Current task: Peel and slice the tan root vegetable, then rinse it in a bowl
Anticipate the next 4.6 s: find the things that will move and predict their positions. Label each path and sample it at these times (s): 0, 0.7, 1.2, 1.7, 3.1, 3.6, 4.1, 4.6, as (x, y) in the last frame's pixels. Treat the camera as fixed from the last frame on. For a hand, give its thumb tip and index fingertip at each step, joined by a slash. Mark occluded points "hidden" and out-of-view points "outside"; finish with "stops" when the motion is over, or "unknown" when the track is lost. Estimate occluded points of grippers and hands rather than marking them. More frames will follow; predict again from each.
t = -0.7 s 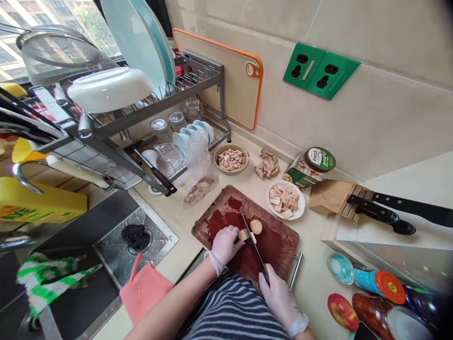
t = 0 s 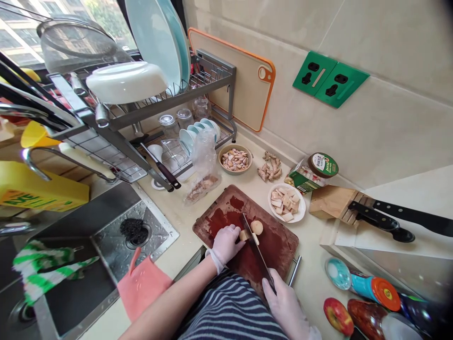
black-handled cleaver: (258, 249) (257, 249) (254, 250) (255, 249) (255, 256) (253, 255) (249, 254) (295, 230)
tan root vegetable chunk: (245, 235) (244, 235) (243, 235) (242, 235) (241, 237) (242, 236) (241, 232) (284, 203)
left hand: (243, 241)/(239, 238) (242, 242)/(239, 237) (243, 240)/(238, 237) (242, 242)/(239, 237) (240, 240)/(238, 237) (241, 239)/(239, 238) (240, 238)/(241, 233) (284, 213)/(282, 209)
right hand: (266, 277)/(261, 273) (265, 277)/(260, 272) (263, 277)/(258, 275) (264, 277)/(260, 275) (260, 285)/(256, 284) (257, 284)/(254, 283) (252, 281)/(247, 283) (299, 254)/(294, 252)

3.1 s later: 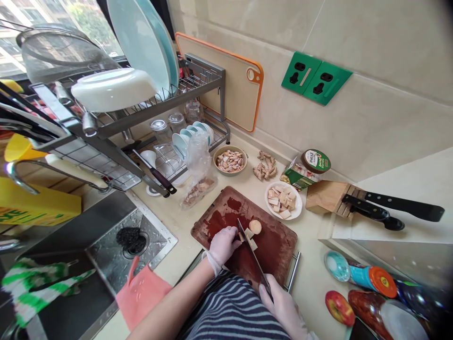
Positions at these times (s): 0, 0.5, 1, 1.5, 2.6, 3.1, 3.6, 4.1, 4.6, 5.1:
black-handled cleaver: (255, 256) (253, 255) (249, 254) (293, 226) (301, 222) hidden hidden (274, 276) (302, 232) (295, 255)
tan root vegetable chunk: (241, 237) (242, 236) (240, 233) (281, 200) (291, 199) hidden hidden hidden hidden hidden
pale vegetable slices: (251, 240) (251, 240) (251, 240) (251, 240) (251, 240) (251, 240) (253, 241) (265, 241) (286, 196) hidden
left hand: (239, 241)/(237, 238) (241, 240)/(238, 239) (239, 238)/(240, 233) (281, 211)/(279, 206) (294, 208)/(297, 211) (294, 193)/(300, 194) (249, 247)/(253, 234) (262, 249)/(268, 238) (283, 194)/(286, 195) (258, 243)/(264, 229)
right hand: (261, 284)/(258, 283) (258, 283)/(256, 283) (253, 281)/(248, 283) (298, 250)/(293, 249) (318, 246)/(315, 238) unknown

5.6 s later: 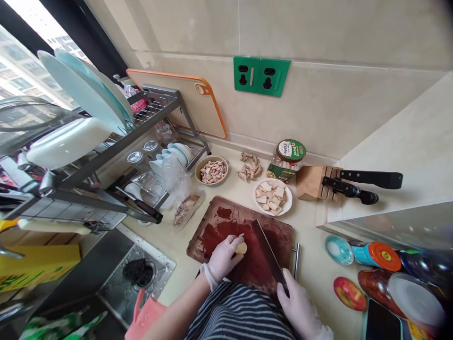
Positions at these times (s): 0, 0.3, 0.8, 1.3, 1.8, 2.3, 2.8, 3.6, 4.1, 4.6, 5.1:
black-handled cleaver: (269, 253) (262, 254) (259, 257) (257, 255) (266, 259) (263, 260) (262, 255) (273, 262) (272, 264) (270, 264) (268, 260)
tan root vegetable chunk: (241, 248) (241, 249) (241, 249) (242, 251) (245, 247) (246, 246) (245, 247) (250, 250) stops
left hand: (240, 256)/(246, 242) (244, 257)/(240, 244) (244, 255)/(240, 245) (245, 257)/(243, 246) (248, 256)/(243, 238) (248, 254)/(244, 242) (247, 255)/(243, 244) (251, 262)/(251, 245) (254, 257)/(250, 249) (254, 256)/(250, 250) (253, 255)/(252, 245)
right hand: (281, 282)/(278, 270) (275, 280)/(271, 273) (274, 287)/(269, 277) (271, 282)/(266, 275) (285, 287)/(279, 278) (282, 287)/(275, 279) (278, 280)/(272, 274) (286, 290)/(280, 287) (288, 295)/(281, 288) (286, 297)/(281, 289) (281, 290)/(276, 285)

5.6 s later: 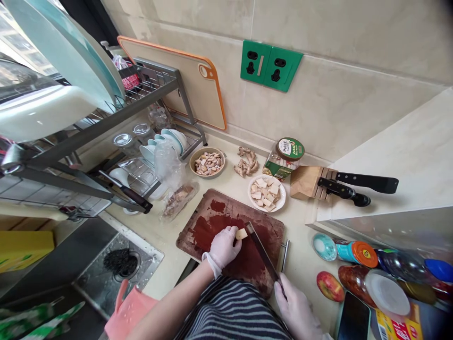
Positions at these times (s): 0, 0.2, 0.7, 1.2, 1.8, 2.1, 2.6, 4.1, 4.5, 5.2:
right hand: (278, 283)/(272, 277) (277, 282)/(272, 276) (277, 283)/(272, 276) (273, 279)/(268, 276) (269, 279)/(265, 274) (270, 277)/(265, 276) (272, 283)/(268, 279) (276, 285)/(271, 282) (275, 287)/(272, 281) (274, 287)/(270, 281)

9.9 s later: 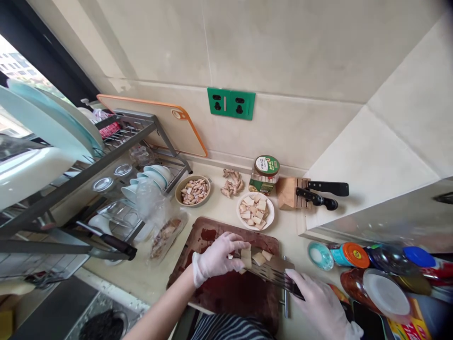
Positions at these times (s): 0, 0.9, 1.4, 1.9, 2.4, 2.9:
black-handled cleaver: (270, 269) (268, 220) (274, 256) (280, 298) (262, 285) (285, 242)
tan root vegetable chunk: (246, 257) (260, 206) hidden hidden hidden hidden
left hand: (243, 261)/(249, 244) (259, 211)/(266, 210) (261, 211)/(265, 208) (244, 290)/(241, 257) (250, 275)/(251, 248) unknown
right hand: (298, 286)/(286, 272) (296, 231)/(287, 224) unknown

